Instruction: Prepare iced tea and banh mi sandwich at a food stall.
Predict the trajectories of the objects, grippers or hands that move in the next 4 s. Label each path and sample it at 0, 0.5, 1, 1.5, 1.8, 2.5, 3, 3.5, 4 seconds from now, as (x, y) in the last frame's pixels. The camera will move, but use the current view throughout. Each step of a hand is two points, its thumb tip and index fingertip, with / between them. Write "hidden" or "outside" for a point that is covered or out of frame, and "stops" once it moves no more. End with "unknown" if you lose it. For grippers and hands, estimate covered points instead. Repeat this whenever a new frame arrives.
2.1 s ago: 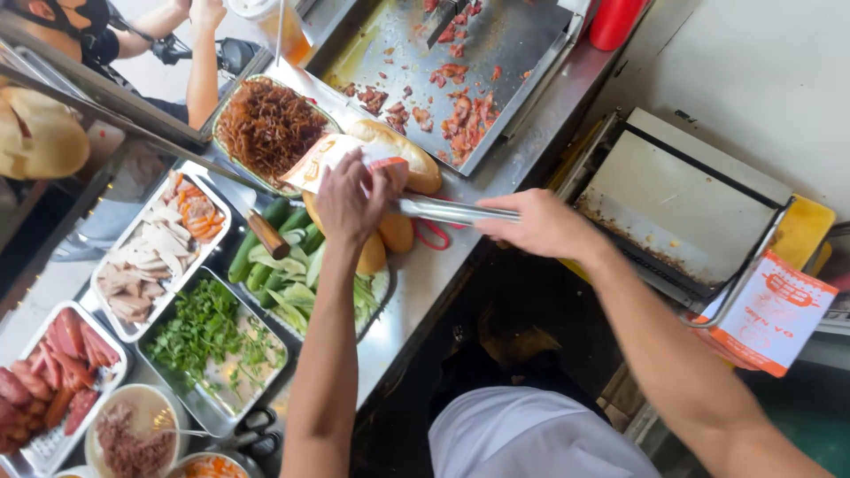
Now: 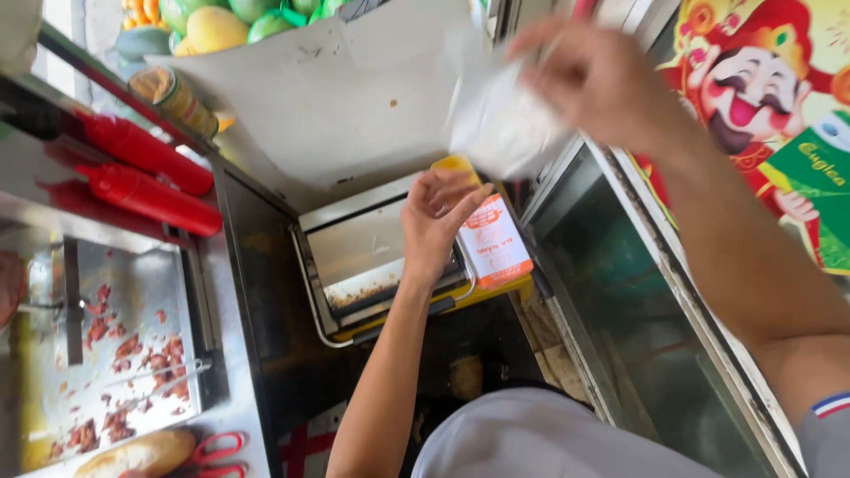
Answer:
clear plastic bag: (502, 113) (464, 238) (406, 294) (411, 299) (424, 309) (305, 455) outside outside outside
left hand: (471, 192)/(460, 182) (408, 253)/(416, 234) (354, 287)/(363, 257) (364, 326)/(328, 334) (377, 328)/(388, 338) outside outside outside outside
right hand: (499, 143)/(484, 124) (453, 198)/(462, 193) (402, 272)/(405, 248) (394, 258)/(387, 276) (409, 267)/(404, 272) (360, 377)/(331, 351) outside outside/(142, 460) outside

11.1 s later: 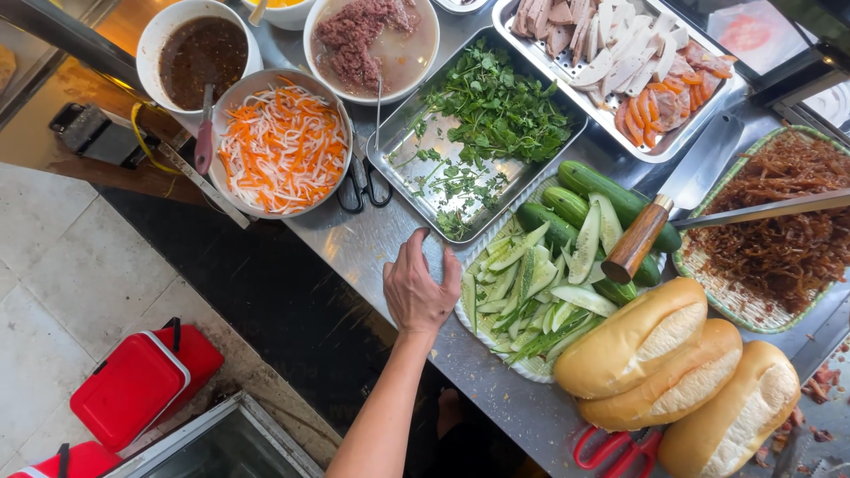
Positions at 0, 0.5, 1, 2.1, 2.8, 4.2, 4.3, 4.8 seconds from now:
metal pate spoon: (379, 106) (379, 106) (379, 106) (379, 106) (379, 106) (383, 50) (376, 54) (401, 37)
left hand: (450, 249)/(424, 228) (447, 247)/(427, 226) (432, 266)/(430, 242) (286, 262)/(338, 253) (227, 220)/(258, 241) (335, 254)/(309, 259) stops

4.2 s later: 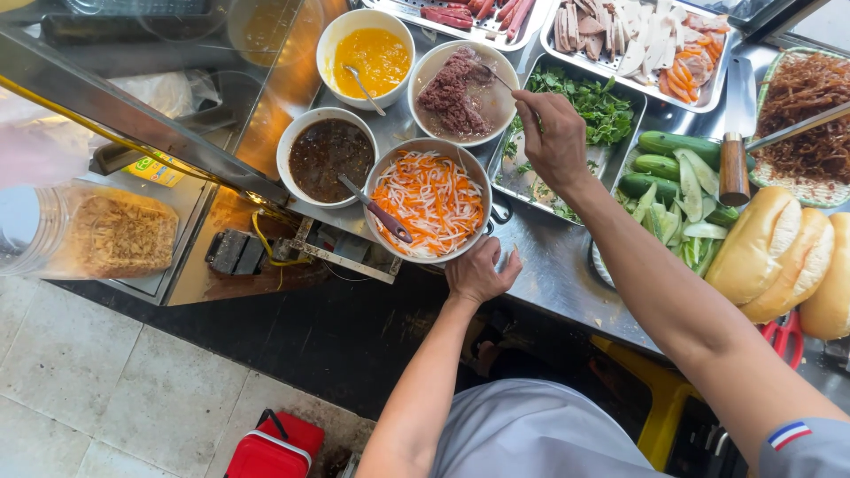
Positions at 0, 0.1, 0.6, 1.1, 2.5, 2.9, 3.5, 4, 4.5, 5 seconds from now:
metal pate spoon: (499, 81) (497, 86) (510, 67) (492, 94) (505, 109) (492, 95) (510, 70) (502, 77) (491, 52) (504, 89)
right hand: (518, 103)/(516, 92) (517, 115)/(516, 104) (528, 89)/(525, 79) (514, 116)/(512, 107) (526, 111)/(523, 107) (506, 111)/(502, 99) (523, 94)/(521, 84) (537, 87)/(525, 83) (514, 66)/(507, 57) (529, 111)/(520, 106)

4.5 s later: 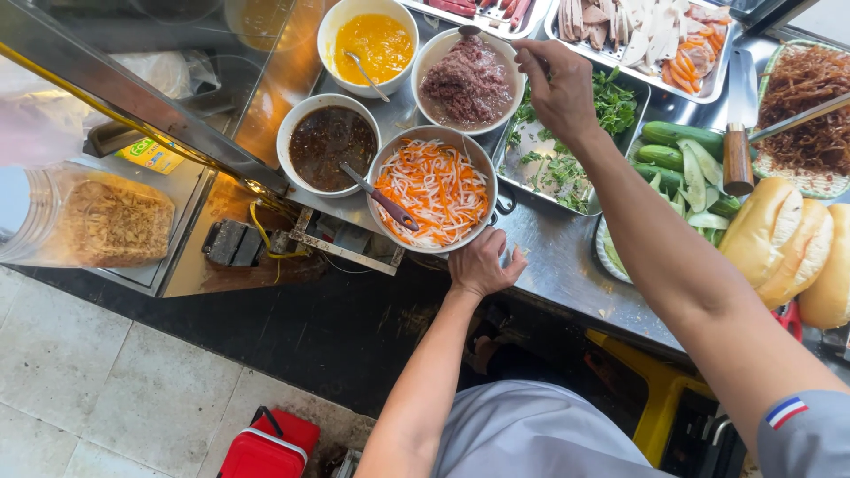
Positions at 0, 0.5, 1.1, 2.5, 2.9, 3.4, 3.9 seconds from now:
metal pate spoon: (495, 40) (508, 78) (482, 27) (482, 28) (490, 35) (502, 57) (495, 60)
right hand: (522, 51)/(515, 42) (537, 97)/(528, 92) (523, 14)/(513, 11) (530, 19)/(519, 16) (524, 2)/(513, 15) (558, 54)/(545, 55) (534, 75)/(521, 72)

